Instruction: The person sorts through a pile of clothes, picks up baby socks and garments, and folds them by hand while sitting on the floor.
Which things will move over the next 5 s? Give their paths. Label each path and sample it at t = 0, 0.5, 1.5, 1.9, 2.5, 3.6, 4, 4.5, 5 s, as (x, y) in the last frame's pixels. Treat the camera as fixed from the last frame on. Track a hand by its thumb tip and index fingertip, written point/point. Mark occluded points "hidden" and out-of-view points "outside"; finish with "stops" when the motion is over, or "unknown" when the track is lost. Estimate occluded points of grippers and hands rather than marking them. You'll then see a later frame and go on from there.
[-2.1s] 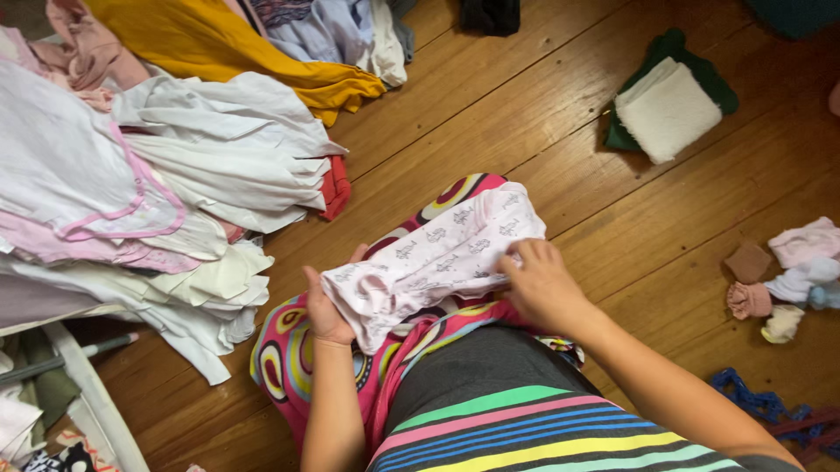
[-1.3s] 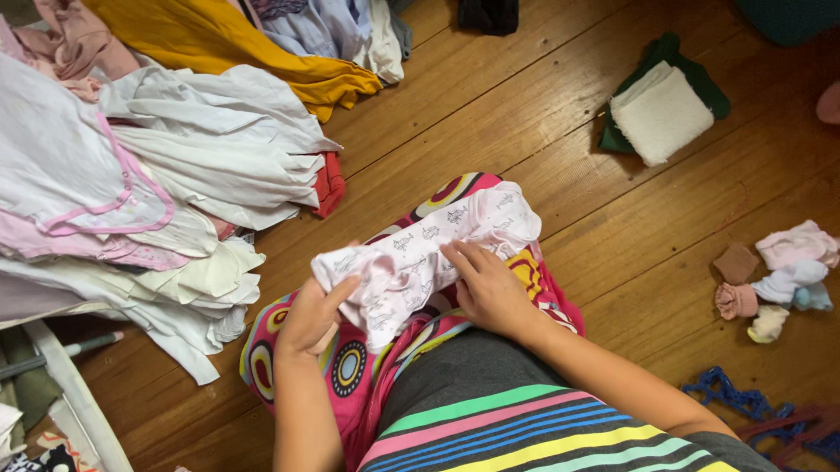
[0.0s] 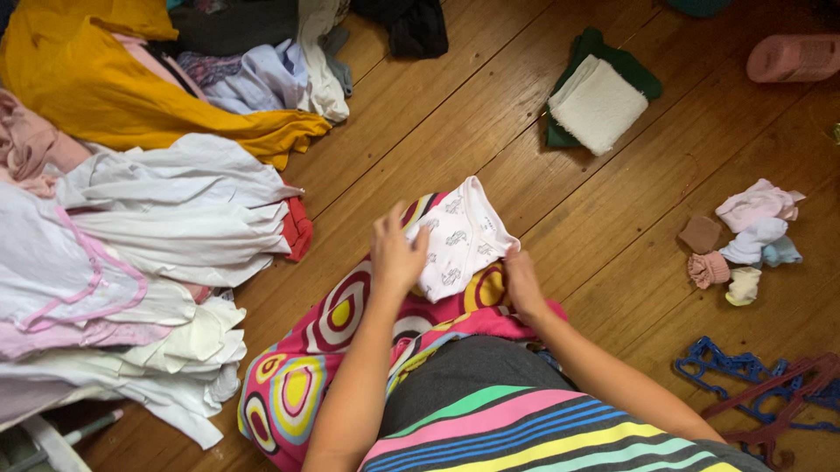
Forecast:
pale pink baby garment with gray print: (461, 239) (532, 215) (639, 177) stops
white baby bodysuit with pink trim: (46, 260) (46, 260) (46, 260) (46, 260) (8, 223) (323, 265) (331, 271) (338, 279) (323, 279)
teal plastic baby hanger: hidden hidden hidden outside outside (167, 311) (183, 340) (152, 374) (139, 410)
left hand: (427, 232)/(400, 206) (503, 235)/(487, 202) (428, 231)/(425, 217) (182, 302)/(182, 295) (68, 288)/(86, 291) (216, 326)/(202, 306) (221, 294)/(224, 281) (211, 290)/(204, 289) (210, 286)/(204, 291)
right hand: (512, 244)/(500, 257) (554, 219)/(563, 199) (492, 158)/(518, 128) (273, 258)/(255, 230) (117, 315)/(101, 299) (337, 209)/(330, 191) (298, 257)/(311, 252) (273, 297)/(261, 271) (305, 284)/(296, 270)

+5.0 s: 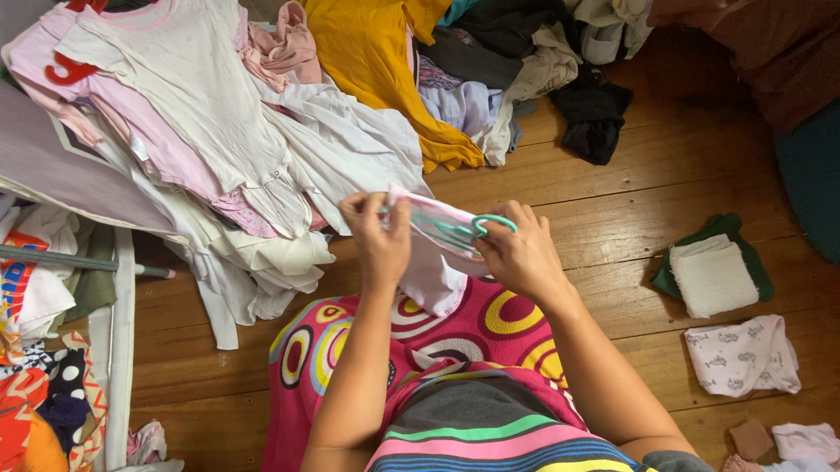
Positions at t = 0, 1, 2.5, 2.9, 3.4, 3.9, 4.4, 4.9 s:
white baby bodysuit with pink trim: (433, 260) (497, 274) (692, 296) (443, 237) (408, 240) (402, 239) (427, 258) (401, 244)
teal plastic baby hanger: (459, 232) (656, 156) outside hidden hidden hidden hidden hidden
left hand: (408, 202)/(396, 204) (499, 265)/(495, 266) (696, 288)/(703, 262) (432, 230)/(400, 190) (373, 225)/(397, 210) (368, 232)/(394, 220) (422, 258)/(436, 240) (370, 221)/(394, 206)
right hand: (479, 245)/(479, 230) (632, 187)/(625, 179) (782, 352)/(793, 347) (466, 217)/(453, 201) (424, 234)/(417, 234) (435, 247)/(439, 214) (455, 230)/(420, 220) (426, 231)/(422, 240)

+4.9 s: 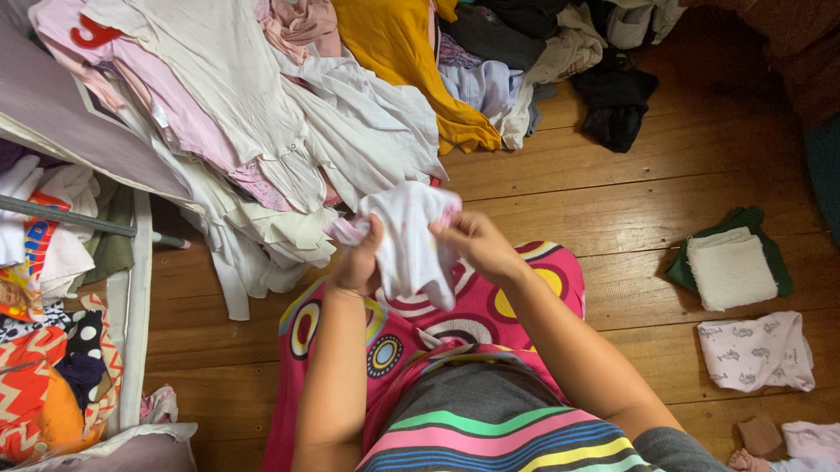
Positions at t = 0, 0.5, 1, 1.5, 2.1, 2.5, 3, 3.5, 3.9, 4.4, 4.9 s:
white baby bodysuit with pink trim: (407, 240) (429, 191) (504, 208) (479, 204) (505, 204) (499, 210) (512, 194) (461, 229) (437, 218) (450, 213) (444, 240)
left hand: (374, 215)/(401, 201) (316, 194)/(353, 177) (397, 244)/(401, 236) (340, 214)/(357, 203) (372, 219)/(378, 221) (372, 218)/(380, 219) (423, 208)/(407, 194) (459, 196)/(461, 178) (390, 170)/(396, 161) (398, 176)/(420, 167) (421, 192)/(420, 217)
right hand: (432, 228)/(428, 236) (558, 167)/(503, 161) (566, 153)/(556, 139) (590, 161)/(571, 145) (611, 153)/(593, 137) (595, 160)/(578, 146) (566, 157)/(557, 147) (442, 246)/(456, 227) (466, 256)/(479, 239) (454, 250)/(463, 244) (477, 244)/(476, 238)

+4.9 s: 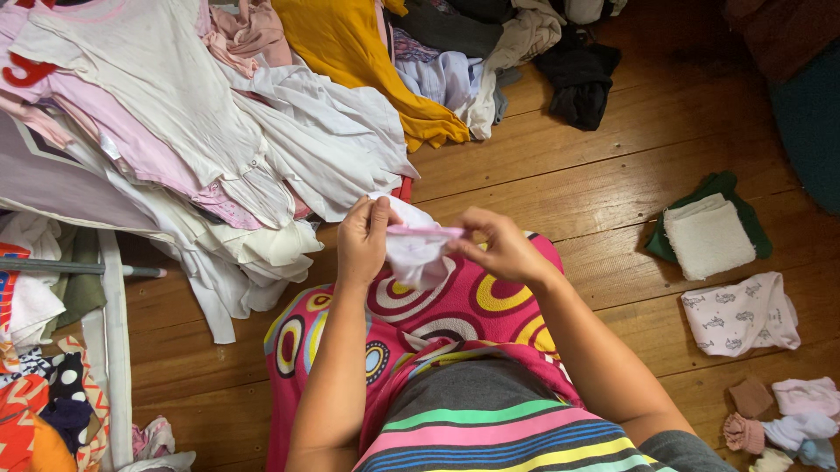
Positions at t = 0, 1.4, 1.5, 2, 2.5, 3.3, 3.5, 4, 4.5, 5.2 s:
white baby bodysuit with pink trim: (417, 246) (447, 242) (449, 243) (444, 238) (439, 236) (435, 240) stops
left hand: (389, 199)/(391, 225) (443, 231)/(434, 209) (441, 233)/(432, 211) (435, 230)/(416, 196) (429, 225)/(396, 187) (434, 230)/(425, 200) (426, 220)/(417, 191) (436, 229)/(410, 196) (432, 230)/(384, 187) (435, 233)/(408, 194)
right hand: (451, 247)/(449, 241) (454, 236)/(466, 230) (454, 237)/(466, 233) (449, 230)/(462, 227) (449, 229)/(454, 223) (441, 242)/(454, 241) (434, 243)/(445, 238) (449, 234)/(453, 232) (453, 239)/(456, 236) (453, 229)/(460, 226)

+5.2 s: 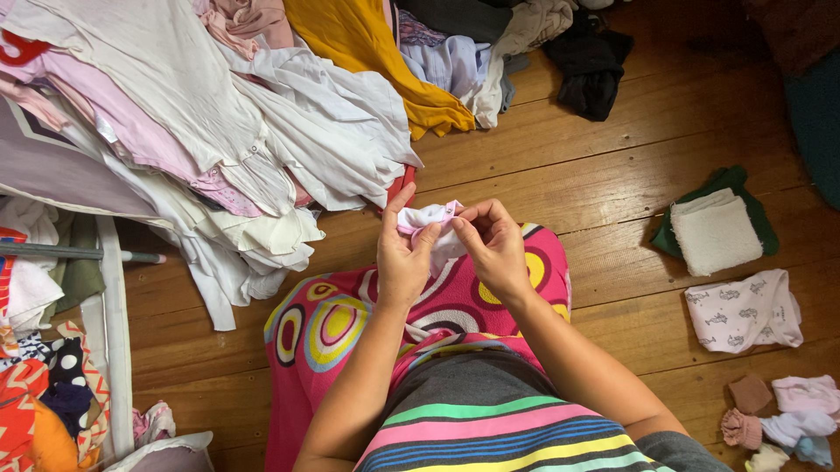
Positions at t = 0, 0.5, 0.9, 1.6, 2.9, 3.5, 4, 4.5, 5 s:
white baby bodysuit with pink trim: (436, 228) (437, 232) (439, 233) (410, 212) (519, 247) (508, 218) (510, 199) (474, 211) (469, 213)
left hand: (439, 225)/(413, 184) (444, 227)/(430, 200) (444, 228)/(427, 211) (383, 179)/(380, 147) (455, 265)/(434, 266) (390, 201)/(406, 196) (392, 178)/(406, 168) (466, 216)/(471, 199) (458, 219)/(459, 208)
right hand: (458, 221)/(464, 218) (457, 220)/(464, 219) (459, 218)/(466, 216) (462, 256)/(465, 240) (604, 270)/(604, 281) (620, 223)/(622, 236) (640, 179)/(642, 189) (479, 205)/(484, 213) (484, 204)/(487, 209)

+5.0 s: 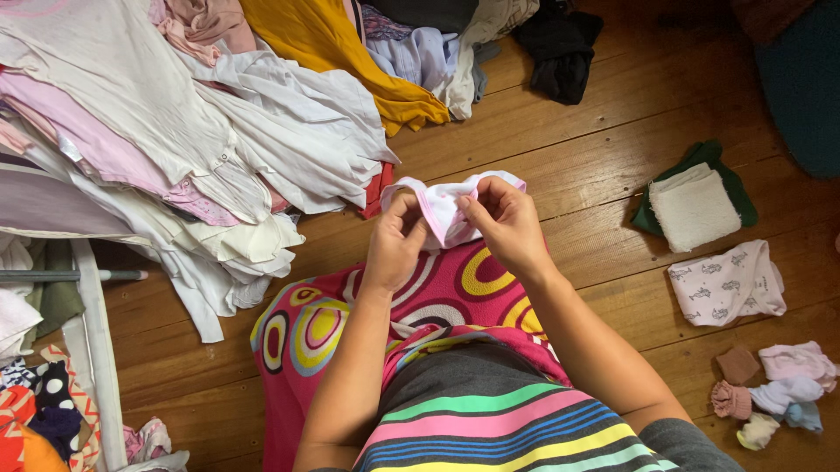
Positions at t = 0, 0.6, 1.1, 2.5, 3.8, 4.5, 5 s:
white baby bodysuit with pink trim: (449, 210) (424, 200) (423, 180) (468, 211) (513, 192) (487, 260) (480, 265)
left hand: (438, 216)/(439, 205) (369, 185)/(338, 154) (395, 142)/(398, 114) (357, 233)/(375, 229) (444, 195)/(430, 186) (411, 215)/(405, 222) (433, 215)/(433, 220)
right hand: (462, 199)/(466, 204) (467, 221)/(460, 207) (488, 204)/(488, 193) (513, 164)/(515, 155) (603, 136)/(603, 128) (569, 242)/(573, 239) (496, 196)/(498, 191)

